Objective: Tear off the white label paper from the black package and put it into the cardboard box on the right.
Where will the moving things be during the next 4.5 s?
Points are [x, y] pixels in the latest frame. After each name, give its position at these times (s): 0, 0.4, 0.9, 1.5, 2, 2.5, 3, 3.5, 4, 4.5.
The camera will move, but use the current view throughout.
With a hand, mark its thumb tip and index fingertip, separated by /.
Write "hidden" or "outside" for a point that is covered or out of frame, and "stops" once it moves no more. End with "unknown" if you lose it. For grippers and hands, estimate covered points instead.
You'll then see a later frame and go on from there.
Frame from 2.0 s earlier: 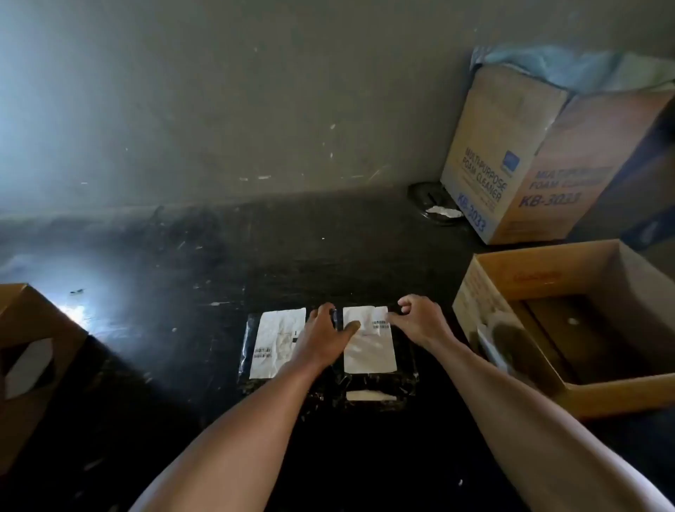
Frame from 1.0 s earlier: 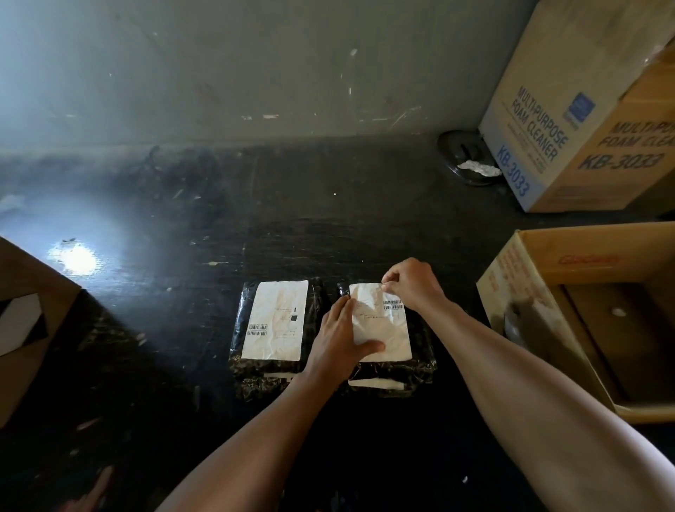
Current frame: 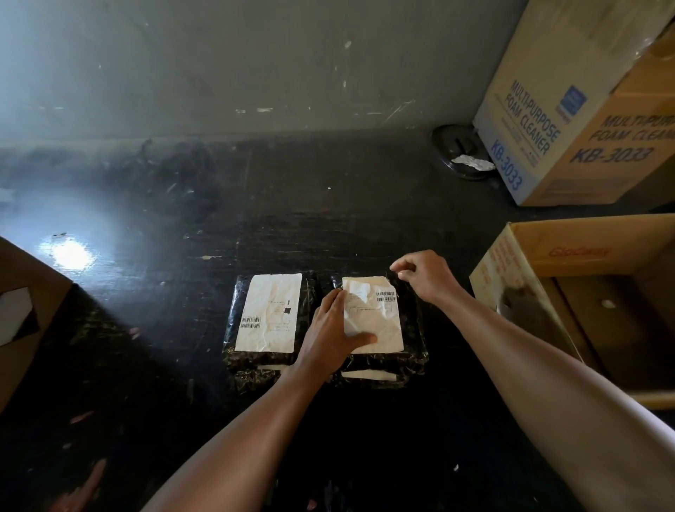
white paper label: [373, 315] [374, 314] [374, 323] [377, 332] [383, 335] [479, 275] [631, 304] [613, 313] [608, 326] hidden
left hand: [377, 335]/[341, 286] [378, 335]/[342, 286] [379, 338]/[339, 288] [367, 360]/[355, 297] [358, 362]/[358, 299] [350, 364]/[355, 302] [502, 323]/[486, 278] [597, 333]/[562, 272] stops
right hand: [402, 272]/[393, 268] [367, 281]/[371, 276] [366, 293]/[364, 292] [388, 311]/[381, 305] [404, 308]/[397, 300] [504, 242]/[496, 233] [668, 298]/[666, 291] [639, 313]/[638, 311] [618, 314]/[629, 317] [617, 315]/[628, 319]

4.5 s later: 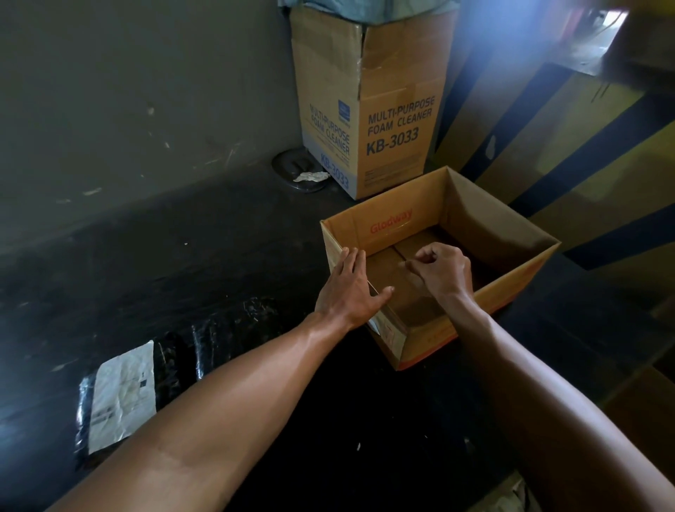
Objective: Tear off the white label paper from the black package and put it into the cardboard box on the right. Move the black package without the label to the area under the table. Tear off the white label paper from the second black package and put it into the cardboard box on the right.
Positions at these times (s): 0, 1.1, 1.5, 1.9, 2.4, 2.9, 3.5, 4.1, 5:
black plastic-wrapped package: [234, 334] [241, 345] [249, 363] [267, 446] [282, 478] [290, 489] stops
left hand: [394, 285]/[359, 244] [238, 368]/[190, 353] [245, 408]/[204, 370] outside/[208, 465] outside/[222, 506] [224, 459]/[183, 431] [246, 417]/[220, 387] [253, 387]/[209, 362] [261, 390]/[209, 359]
right hand: [408, 261]/[414, 261] [242, 344]/[271, 301] [254, 380]/[289, 328] [278, 487]/[303, 408] outside/[319, 440] [275, 431]/[291, 376] [261, 362]/[262, 339] [255, 335]/[254, 322] [249, 328]/[251, 332]

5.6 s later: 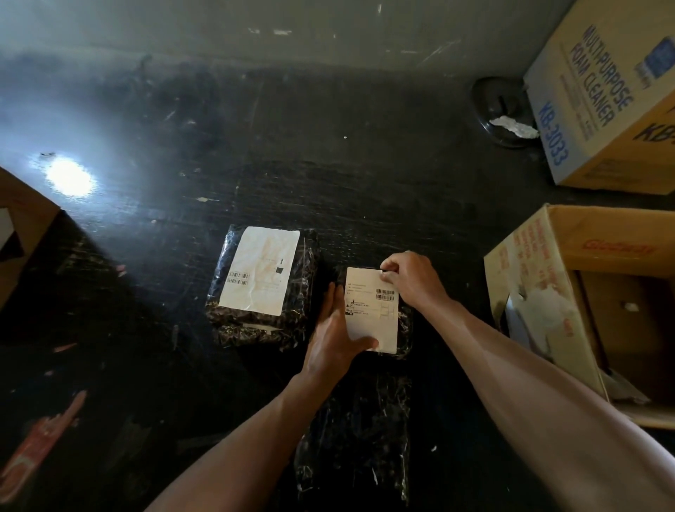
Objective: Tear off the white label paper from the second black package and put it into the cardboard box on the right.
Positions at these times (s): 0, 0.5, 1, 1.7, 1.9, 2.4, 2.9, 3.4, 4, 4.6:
white paper label: [372, 309] [372, 307] [372, 306] [372, 310] [372, 311] [375, 310] [380, 313] [383, 318] [400, 329] [430, 348]
left hand: [376, 338]/[345, 281] [377, 336]/[349, 281] [380, 336]/[338, 278] [380, 333]/[335, 277] [380, 332]/[337, 275] [384, 321]/[337, 270] [376, 328]/[359, 272] [379, 328]/[359, 277] [371, 334]/[360, 276] [372, 339]/[365, 282]
right hand: [384, 273]/[382, 266] [383, 263]/[382, 269] [381, 263]/[380, 269] [383, 271]/[379, 280] [384, 274]/[380, 284] [390, 278]/[387, 285] [402, 275]/[396, 280] [405, 289]/[401, 292] [432, 298]/[426, 301] [476, 309]/[467, 307]

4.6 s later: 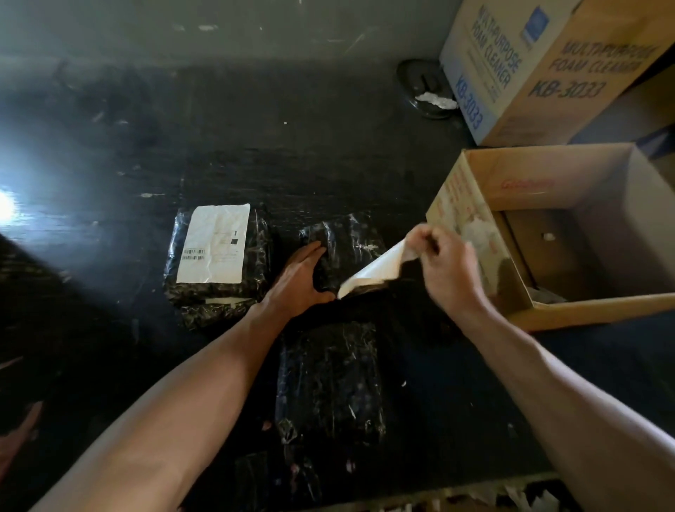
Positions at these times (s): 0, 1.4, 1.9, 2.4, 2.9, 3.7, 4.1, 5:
white paper label: [378, 270] [525, 227] [532, 226] [527, 226] [537, 217] [533, 230] [529, 232] [526, 239]
left hand: [335, 296]/[321, 246] [540, 240]/[511, 189] [535, 251]/[503, 196] stops
right hand: [414, 238]/[407, 238] [560, 236]/[549, 243] [547, 237]/[550, 237] [547, 241]/[549, 238] [548, 234]/[552, 234] [544, 240]/[554, 237] [555, 228]/[551, 236] [556, 232]/[550, 233]

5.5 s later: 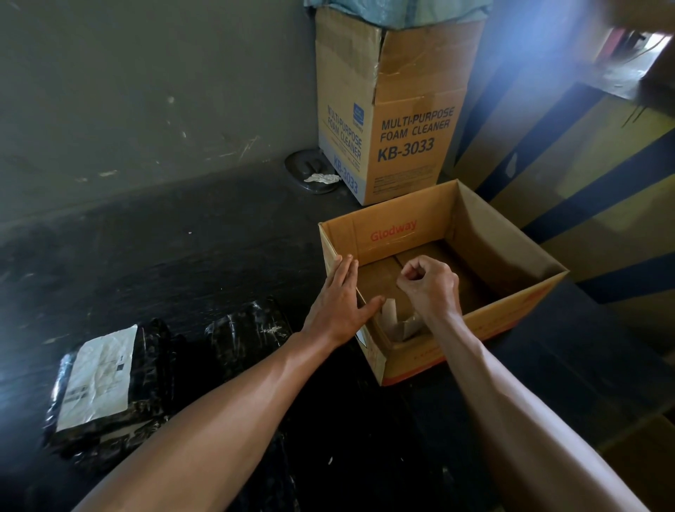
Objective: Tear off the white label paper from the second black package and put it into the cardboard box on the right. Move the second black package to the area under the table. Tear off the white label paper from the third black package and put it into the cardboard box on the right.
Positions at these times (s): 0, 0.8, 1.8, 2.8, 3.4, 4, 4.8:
black plastic-wrapped package: [248, 337] [248, 337] [229, 351] [239, 477] [245, 477] stops
white paper label: [98, 377] [98, 377] [98, 377] [98, 377] [98, 377] [98, 377] [116, 374]
left hand: [385, 294]/[351, 254] [235, 339]/[204, 323] [217, 402]/[186, 351] outside/[158, 498] [55, 506]/[42, 450] [77, 430]/[51, 376] [94, 415]/[54, 361]
right hand: [401, 279]/[402, 280] [270, 289]/[289, 257] [232, 387]/[268, 330] outside/[271, 469] [220, 421]/[254, 361] [111, 361]/[131, 335] [123, 333]/[120, 336]

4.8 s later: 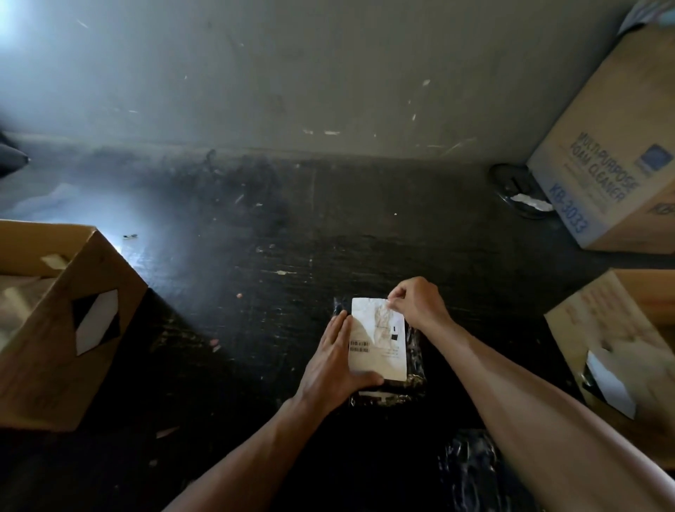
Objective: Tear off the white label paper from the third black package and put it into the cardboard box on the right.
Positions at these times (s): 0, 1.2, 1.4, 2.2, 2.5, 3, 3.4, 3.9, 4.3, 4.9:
white paper label: [378, 339] [377, 342] [378, 345] [383, 349] [382, 353] [428, 325] [538, 319] outside outside outside
left hand: [385, 377]/[342, 308] [386, 375]/[341, 309] [388, 376]/[345, 310] [371, 385]/[357, 319] [367, 384]/[358, 320] [362, 389]/[358, 321] [374, 369]/[362, 316] [586, 367]/[561, 318] outside outside
right hand: [390, 304]/[389, 306] [387, 302]/[383, 313] [386, 308]/[384, 317] [403, 316]/[401, 320] [409, 319]/[407, 324] [467, 297]/[465, 296] [575, 297]/[576, 298] outside outside outside

